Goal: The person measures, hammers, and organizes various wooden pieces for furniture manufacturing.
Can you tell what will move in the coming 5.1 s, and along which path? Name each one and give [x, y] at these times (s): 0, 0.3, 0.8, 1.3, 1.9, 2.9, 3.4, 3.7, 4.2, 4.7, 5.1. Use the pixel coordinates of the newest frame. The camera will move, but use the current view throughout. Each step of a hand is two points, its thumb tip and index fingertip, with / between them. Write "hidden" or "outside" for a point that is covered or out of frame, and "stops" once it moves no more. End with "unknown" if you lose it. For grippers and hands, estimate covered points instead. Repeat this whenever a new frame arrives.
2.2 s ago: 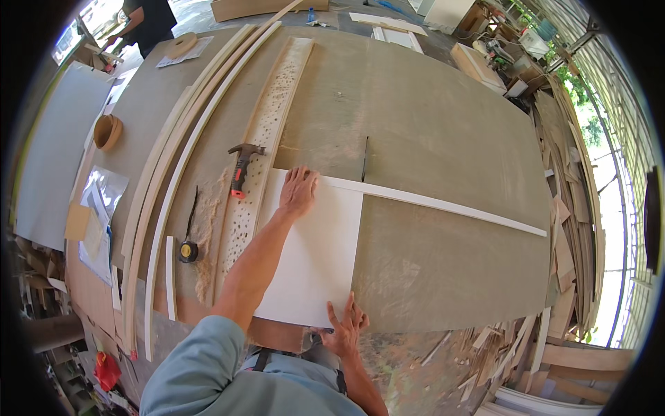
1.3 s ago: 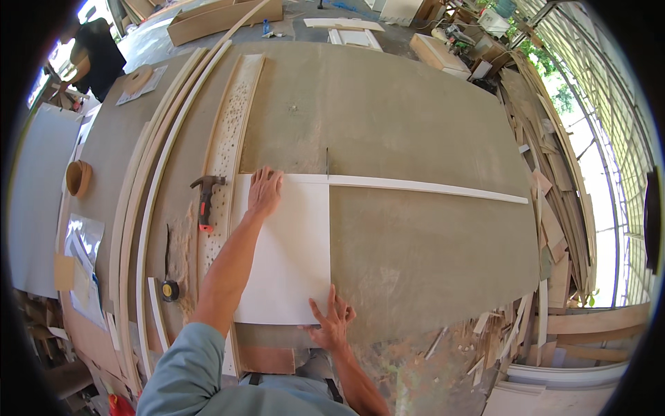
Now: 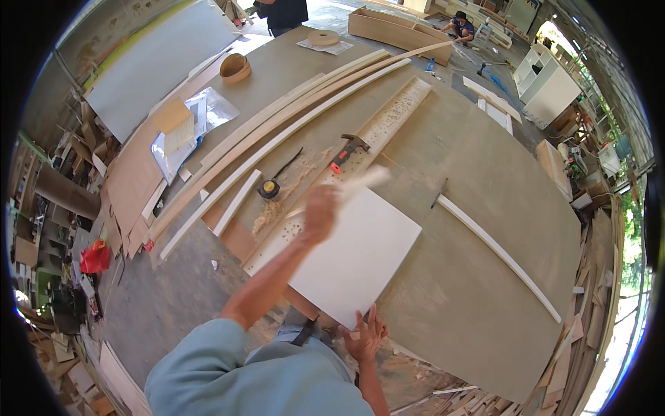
white rectangular panel: [355, 255] [360, 251] [360, 251] [360, 251] [360, 251] [360, 251] [360, 251] [360, 251] [360, 251] [365, 253] [371, 240]
white-faced wooden strip: [503, 255] [503, 255] [503, 255] [499, 275] [443, 260] [443, 255] [452, 249] [450, 251] [450, 246] [452, 247] [456, 237]
short white wooden piece: [348, 188] [233, 189] [223, 212] [236, 204] stops
left hand: [333, 200]/[335, 191] [229, 211]/[220, 202] [228, 249]/[215, 234] [250, 264]/[241, 249] [364, 202]/[353, 193] [363, 203]/[353, 192] [387, 214]/[391, 192] [389, 217]/[391, 200] [390, 214]/[391, 200] [387, 211]/[391, 198] [393, 201]/[397, 189]
right hand: [343, 327]/[358, 313] [425, 303]/[432, 299] [475, 237]/[486, 228] [485, 272]/[491, 264] [423, 259]/[431, 247] [468, 284]/[472, 273] [467, 266]/[467, 258] [465, 269]/[466, 259] [414, 294]/[436, 282] [333, 326]/[356, 313] [341, 315]/[364, 301]

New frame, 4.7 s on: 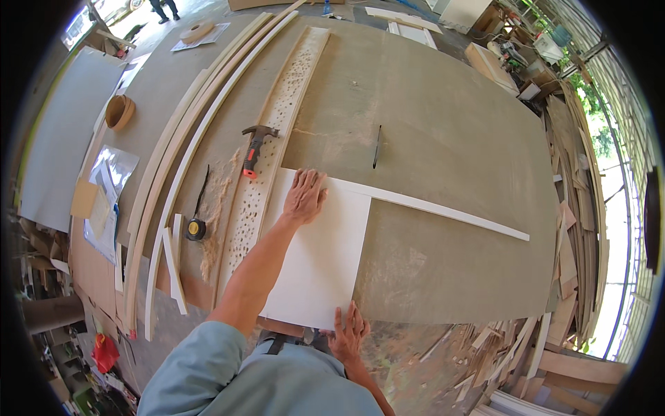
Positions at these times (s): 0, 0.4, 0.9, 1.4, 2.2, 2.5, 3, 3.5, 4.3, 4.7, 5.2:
white rectangular panel: [317, 253] [317, 237] [321, 222] [322, 215] [319, 231] [310, 250] stops
white-faced wooden strip: [410, 201] [411, 187] [418, 175] [433, 172] [459, 180] [459, 180] [459, 180] [443, 198] [395, 192] [391, 193] [396, 191]
short white wooden piece: hidden hidden hidden hidden [335, 155] [325, 175] [232, 192] [188, 234] stops
left hand: [325, 190]/[323, 174] [327, 176]/[326, 160] [328, 161]/[328, 146] [327, 152]/[327, 137] [322, 168]/[323, 152] [315, 178]/[321, 164] [214, 219]/[214, 206] [237, 221]/[229, 200] [333, 188]/[333, 169] [334, 190]/[329, 174] [337, 182]/[332, 174]
right hand: [323, 328]/[338, 308] [325, 315]/[340, 295] [326, 300]/[341, 278] [326, 290]/[341, 268] [323, 304]/[336, 287] [323, 321]/[334, 303] [436, 185]/[441, 169] [428, 208]/[429, 191] [424, 207]/[428, 198] [420, 209]/[422, 200] [395, 231]/[408, 216]

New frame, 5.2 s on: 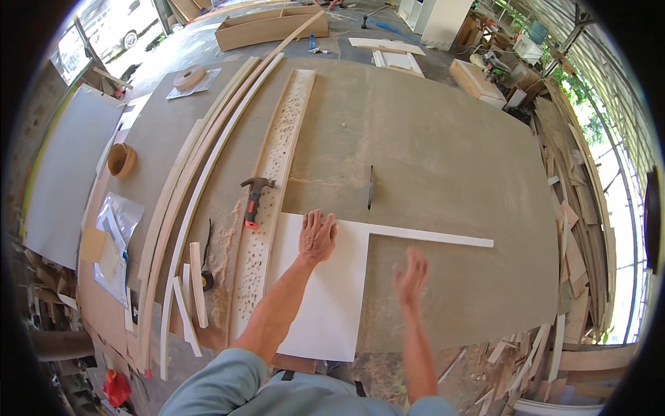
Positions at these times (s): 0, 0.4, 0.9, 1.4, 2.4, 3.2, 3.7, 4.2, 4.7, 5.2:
white rectangular panel: [318, 291] [319, 292] [321, 276] [321, 263] [315, 287] [317, 301] stops
white-faced wooden strip: [392, 231] [392, 231] [395, 217] [395, 205] [442, 208] stops
bundle of short wooden pieces: hidden hidden hidden hidden hidden [185, 304] [199, 269] [187, 311] stops
left hand: [336, 226]/[331, 218] [334, 225]/[331, 219] [332, 211]/[332, 204] [333, 199]/[333, 192] [330, 222]/[329, 211] [209, 289]/[179, 286] [208, 286]/[196, 283] [194, 296]/[172, 293] [357, 343]/[348, 332] [439, 333]/[414, 304]
right hand: [396, 267]/[407, 251] [337, 364]/[347, 342] [336, 349]/[348, 327] [336, 339]/[348, 316] [336, 359]/[344, 339] [380, 357]/[382, 347] [408, 354]/[411, 350] [487, 346]/[484, 345] [522, 316]/[521, 320] [485, 271]/[491, 259]

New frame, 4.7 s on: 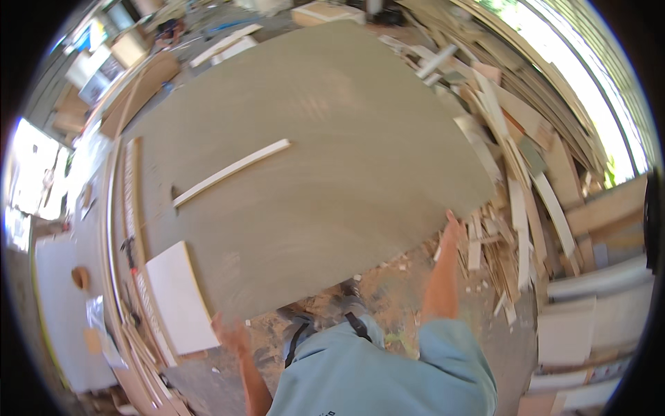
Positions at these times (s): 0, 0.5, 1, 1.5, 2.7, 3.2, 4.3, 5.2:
white-faced wooden strip: [231, 170] [231, 170] [236, 174] [318, 208] [129, 282] [113, 283] hidden hidden
bundle of short wooden pieces: [140, 348] [140, 348] [140, 348] [140, 348] [140, 348] [134, 341] [139, 381] outside
left hand: [235, 320]/[220, 314] [311, 282]/[267, 266] [318, 274]/[273, 254] [313, 274]/[277, 255] outside [155, 358]/[147, 355] [143, 385]/[143, 382] outside
right hand: [449, 209]/[459, 214] [344, 190]/[346, 173] [307, 156]/[302, 146] [370, 242]/[370, 231] [147, 297]/[152, 291] [137, 290]/[135, 277] [145, 375]/[146, 370] outside

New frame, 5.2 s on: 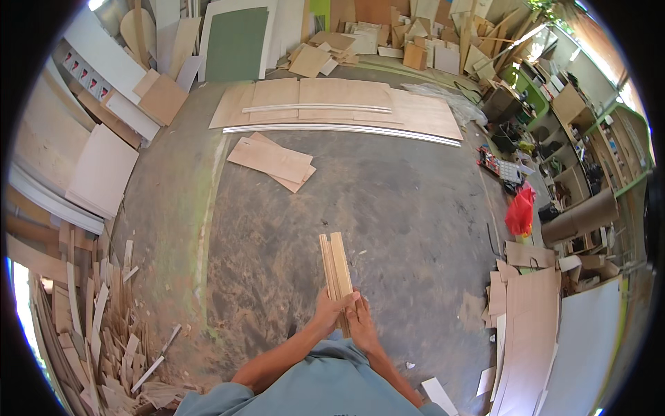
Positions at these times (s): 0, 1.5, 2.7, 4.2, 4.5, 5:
bundle of short wooden pieces: [338, 281] [331, 135] hidden hidden hidden hidden
left hand: [355, 295]/[349, 287] [326, 140]/[323, 137] [337, 174]/[335, 175] outside outside outside
right hand: [350, 307]/[356, 290] [339, 217]/[334, 226] [305, 235]/[301, 239] [330, 398]/[330, 394] outside outside

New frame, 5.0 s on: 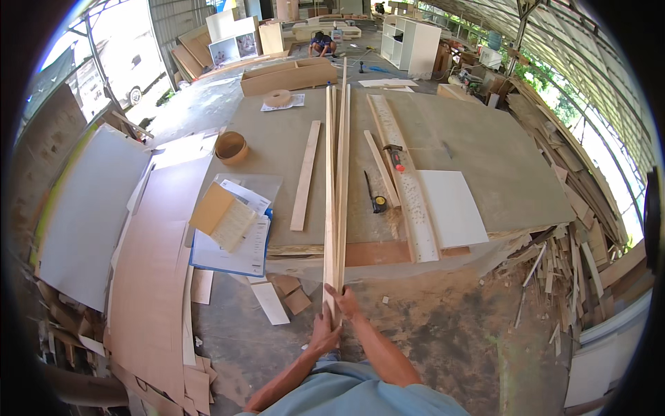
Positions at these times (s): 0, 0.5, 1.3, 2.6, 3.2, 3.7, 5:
bundle of long wooden strips: [336, 187] [366, 197] [464, 210] [568, 184] [551, 166] stops
flat pale wooden slat: [306, 175] [306, 175] [306, 175] [306, 175] [306, 175] [306, 175] [372, 144]
left hand: [343, 327]/[324, 304] [339, 294]/[346, 294] [468, 267]/[468, 275] [545, 251]/[542, 258] [475, 277]/[473, 276] [418, 232]/[414, 231] [386, 223]/[373, 224]
right hand: [327, 288]/[336, 287] [373, 303]/[389, 285] [470, 394]/[488, 377] [553, 314]/[561, 307] [549, 260]/[557, 250] [492, 280]/[490, 277] [394, 196]/[390, 189]

